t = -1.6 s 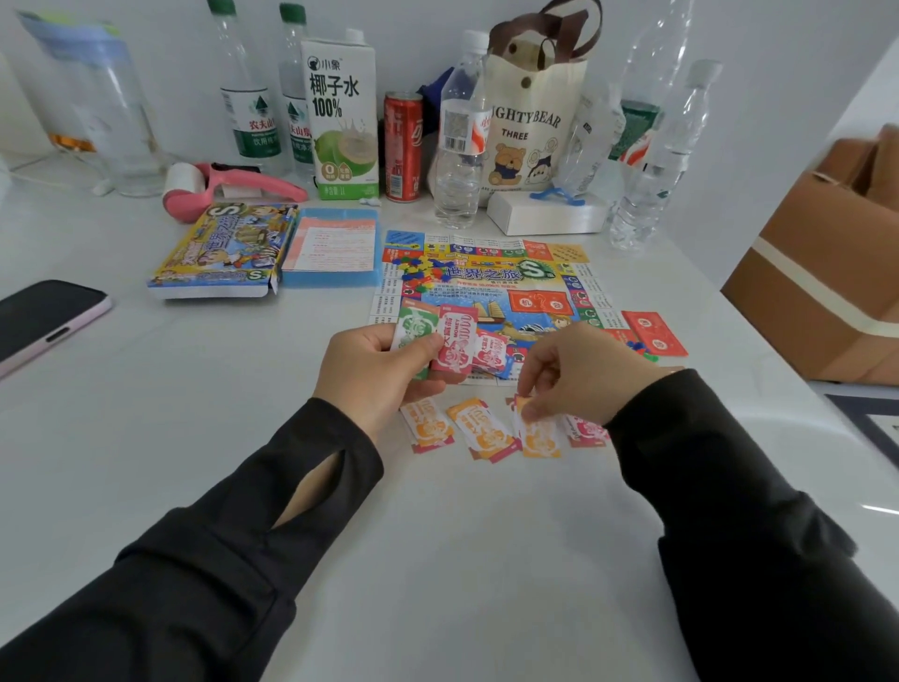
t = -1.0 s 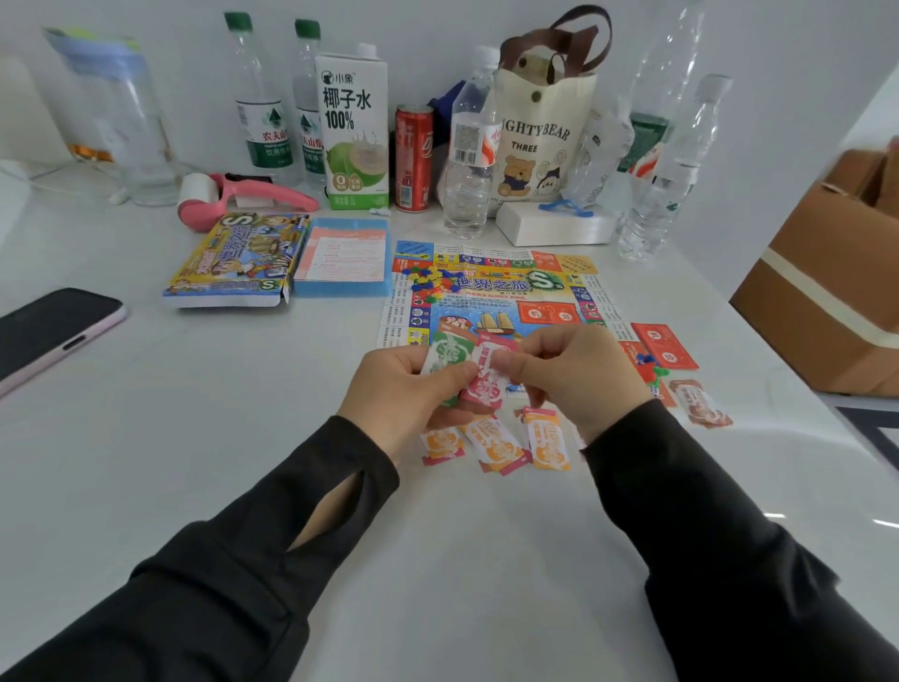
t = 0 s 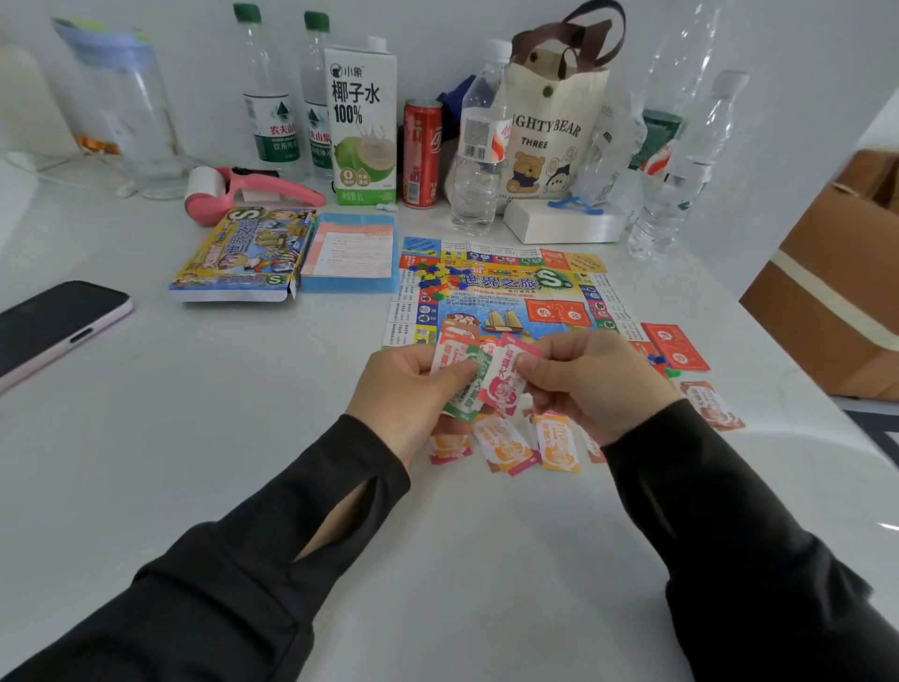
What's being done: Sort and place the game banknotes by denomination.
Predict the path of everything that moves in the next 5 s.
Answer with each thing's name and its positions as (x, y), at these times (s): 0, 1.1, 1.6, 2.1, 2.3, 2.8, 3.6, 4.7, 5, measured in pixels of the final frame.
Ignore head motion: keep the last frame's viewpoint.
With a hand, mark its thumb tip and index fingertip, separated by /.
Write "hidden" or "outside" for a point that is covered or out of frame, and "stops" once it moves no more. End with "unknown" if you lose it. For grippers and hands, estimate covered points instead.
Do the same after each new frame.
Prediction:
stack of mixed game banknotes: (482, 374) (480, 359) (480, 361) (490, 364) (486, 363) (485, 363) (492, 361) (493, 366) (469, 318)
left hand: (482, 354)/(487, 358) (485, 364)/(477, 341) (490, 363)/(477, 340) (471, 349)/(483, 348) (473, 346)/(479, 341) (482, 355)/(481, 344) (479, 364)/(485, 337) (482, 370)/(501, 383) (453, 312)/(451, 322)
right hand: (504, 362)/(510, 386) (516, 361)/(519, 342) (505, 363)/(513, 348) (517, 359)/(520, 372) (516, 360)/(524, 375) (508, 358)/(512, 373) (515, 354)/(513, 360) (494, 348)/(494, 319) (554, 315)/(535, 311)

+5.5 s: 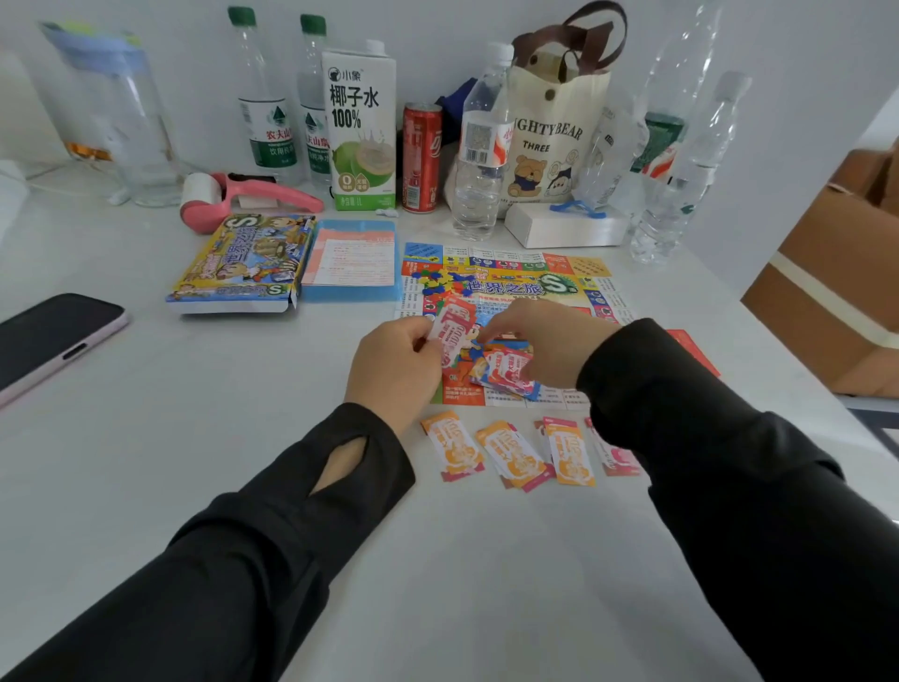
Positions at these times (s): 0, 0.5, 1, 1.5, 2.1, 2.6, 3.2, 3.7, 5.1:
stack of mixed game banknotes: (451, 330) (450, 331) (468, 335) (493, 325) (499, 376) (495, 373) (495, 362) (498, 362) (511, 347)
pink-topped pile of game banknotes: (508, 371) (509, 363) (517, 334) (508, 325) hidden hidden hidden hidden hidden
left hand: (439, 328)/(445, 352) (441, 326)/(445, 332) (454, 325)/(450, 309) (468, 311)/(479, 286) (471, 356)/(484, 349) (468, 353)/(481, 336) (465, 343)/(474, 323) (481, 356)/(479, 324) (494, 348)/(500, 347)
right hand: (525, 362)/(476, 335) (508, 379)/(493, 338) (516, 340)/(498, 314) (499, 327)/(518, 332) (504, 378)/(517, 359) (508, 383)/(510, 363) (503, 372)/(491, 346) (498, 368)/(496, 348) (526, 335)/(523, 331)

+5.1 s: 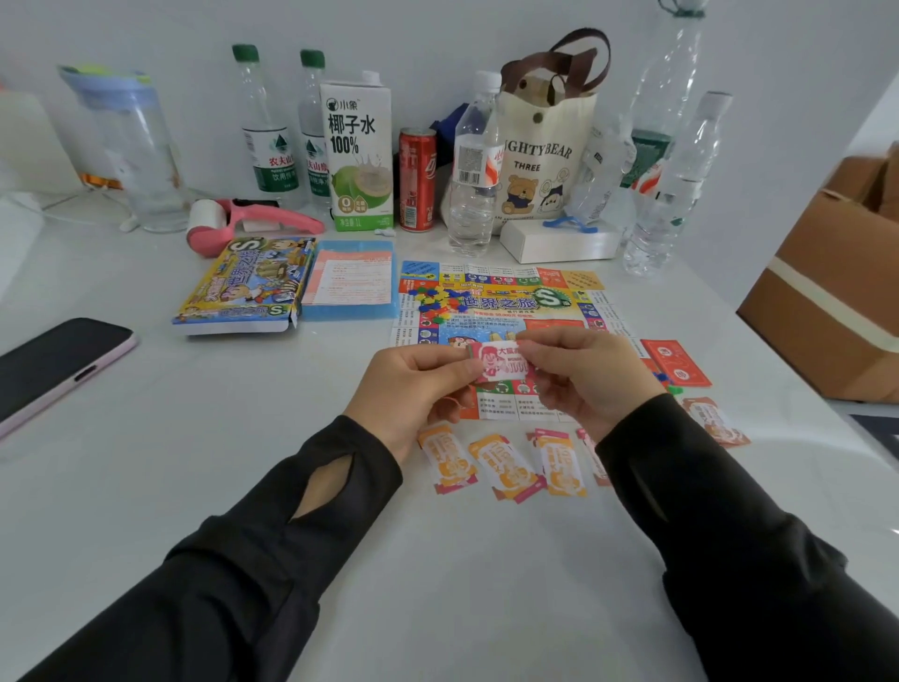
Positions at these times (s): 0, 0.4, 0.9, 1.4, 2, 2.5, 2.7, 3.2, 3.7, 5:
stack of mixed game banknotes: (500, 361) (494, 370) (496, 363) (498, 378) (500, 379) (496, 370) (496, 368) (490, 377) (503, 393) (513, 376)
orange game banknote: hidden hidden hidden hidden (481, 368) (483, 371) (484, 369) (480, 351) (500, 364) (575, 372)
left hand: (484, 362)/(490, 362) (476, 351)/(483, 353) (499, 364)/(508, 355) (494, 357)/(501, 380) (510, 380)/(509, 372) (488, 364)/(492, 371) (488, 365)/(491, 372) (488, 358)/(490, 371) (512, 396)/(510, 398) (515, 373)/(518, 380)
right hand: (515, 350)/(512, 345) (507, 372)/(511, 374) (506, 375)/(505, 391) (499, 365)/(514, 376) (501, 367)/(508, 381) (517, 352)/(539, 372) (514, 354)/(534, 372) (498, 379)/(512, 386) (507, 348)/(512, 368) (560, 348)/(558, 354)

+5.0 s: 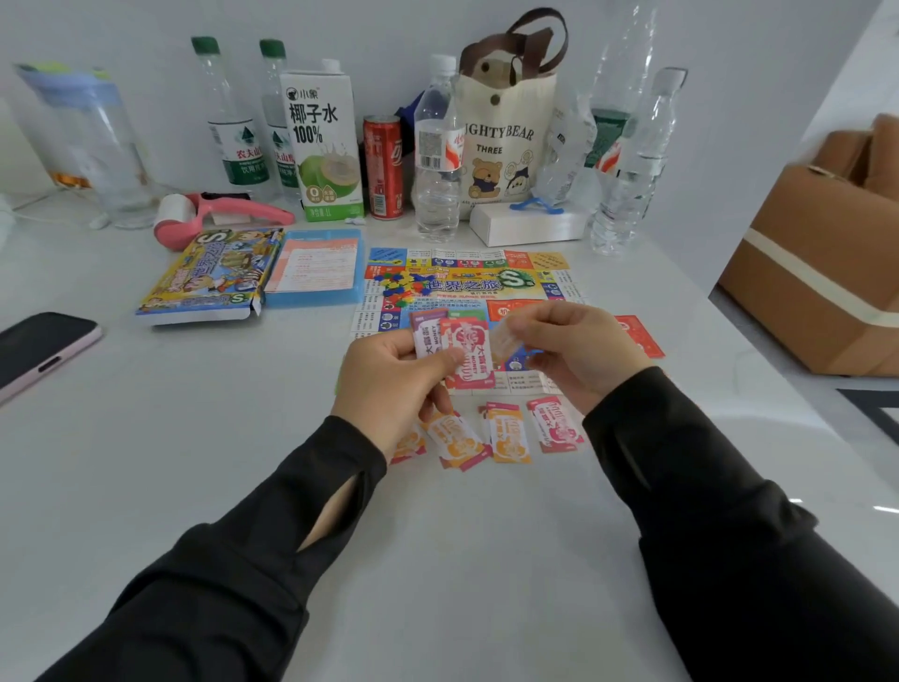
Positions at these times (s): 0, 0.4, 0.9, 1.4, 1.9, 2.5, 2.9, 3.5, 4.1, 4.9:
stack of mixed game banknotes: (457, 350) (470, 330) (476, 343) (481, 352) (500, 370) (508, 373) (507, 388) (526, 484) (524, 480) (565, 395)
orange game banknote: (504, 340) (535, 337) (551, 372) (559, 427) (567, 430) stops
left hand: (459, 347)/(461, 354) (474, 328)/(477, 338) (478, 337)/(478, 346) (482, 347)/(484, 359) (505, 367)/(502, 369) (509, 371)/(519, 382) (510, 391)/(503, 416) (512, 484)/(516, 461) (522, 483)/(511, 473) (549, 384)/(562, 366)
right hand: (506, 322)/(502, 328) (531, 320)/(544, 323) (547, 356)/(553, 357) (544, 400)/(555, 400) (517, 350)/(528, 355) (519, 355)/(527, 368) (507, 390)/(527, 387) (536, 475)/(527, 455) (540, 477)/(535, 469) (649, 370)/(655, 340)

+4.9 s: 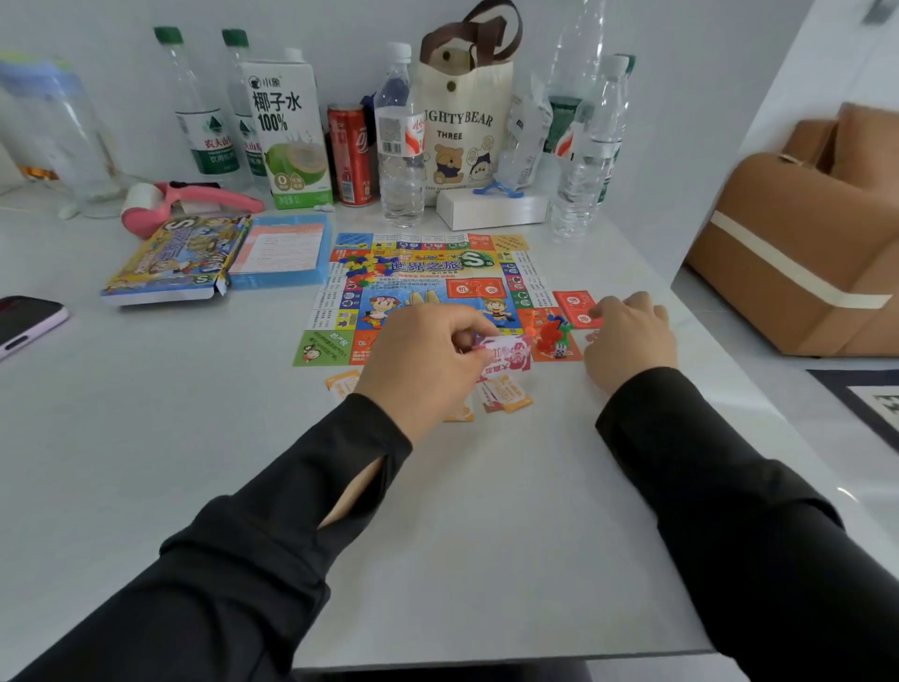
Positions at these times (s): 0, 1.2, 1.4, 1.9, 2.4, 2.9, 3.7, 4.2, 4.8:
stack of mixed game banknotes: (501, 356) (495, 360) (494, 360) (491, 346) (439, 294) (425, 314) (428, 328) stops
brown game banknotes: hidden (611, 394) (611, 395) (556, 343) (449, 290) (422, 312) (425, 327) stops
left hand: (487, 346)/(499, 329) (481, 354)/(489, 341) (482, 353)/(489, 342) (475, 343)/(482, 327) (421, 299)/(430, 277) (409, 309)/(419, 289) (415, 318)/(421, 295) (415, 320)/(427, 312) (408, 314)/(410, 303)
right hand: (591, 338)/(598, 310) (600, 370)/(600, 356) (598, 374)/(598, 360) (549, 333)/(555, 328) (454, 293)/(463, 290) (434, 290)/(427, 278) (441, 314)/(426, 296) (448, 312)/(434, 316) (442, 306)/(435, 301)

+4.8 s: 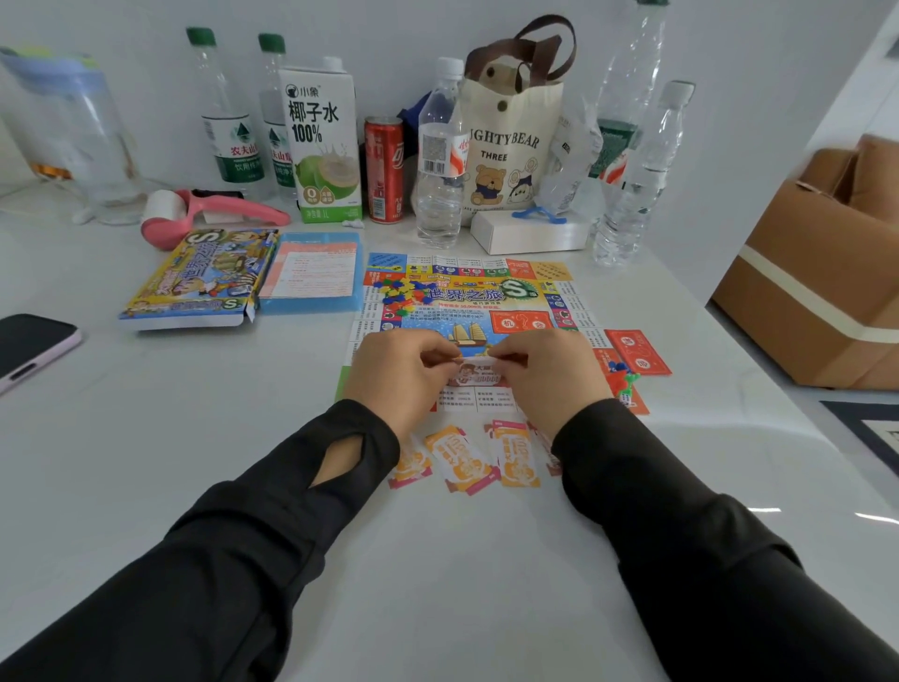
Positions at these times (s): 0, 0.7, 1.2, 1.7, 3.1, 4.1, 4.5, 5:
stack of mixed game banknotes: (478, 373) (479, 371) (494, 368) (491, 350) (498, 357) (496, 368) (503, 383) (521, 372)
brown game banknotes: (478, 374) (479, 372) (494, 369) (491, 350) (500, 357) (496, 368) (503, 383) (521, 372)
left hand: (459, 355)/(461, 342) (457, 360)/(471, 339) (482, 353)/(486, 338) (474, 358)/(472, 337) (481, 350)/(503, 351) (514, 354)/(511, 353) (517, 386)/(524, 354) (507, 378)/(506, 364)
right hand: (498, 349)/(487, 340) (508, 351)/(484, 340) (513, 338)/(500, 340) (523, 331)/(508, 328) (485, 380)/(488, 330) (484, 392)/(478, 335) (504, 365)/(489, 351) (525, 358)/(524, 364)

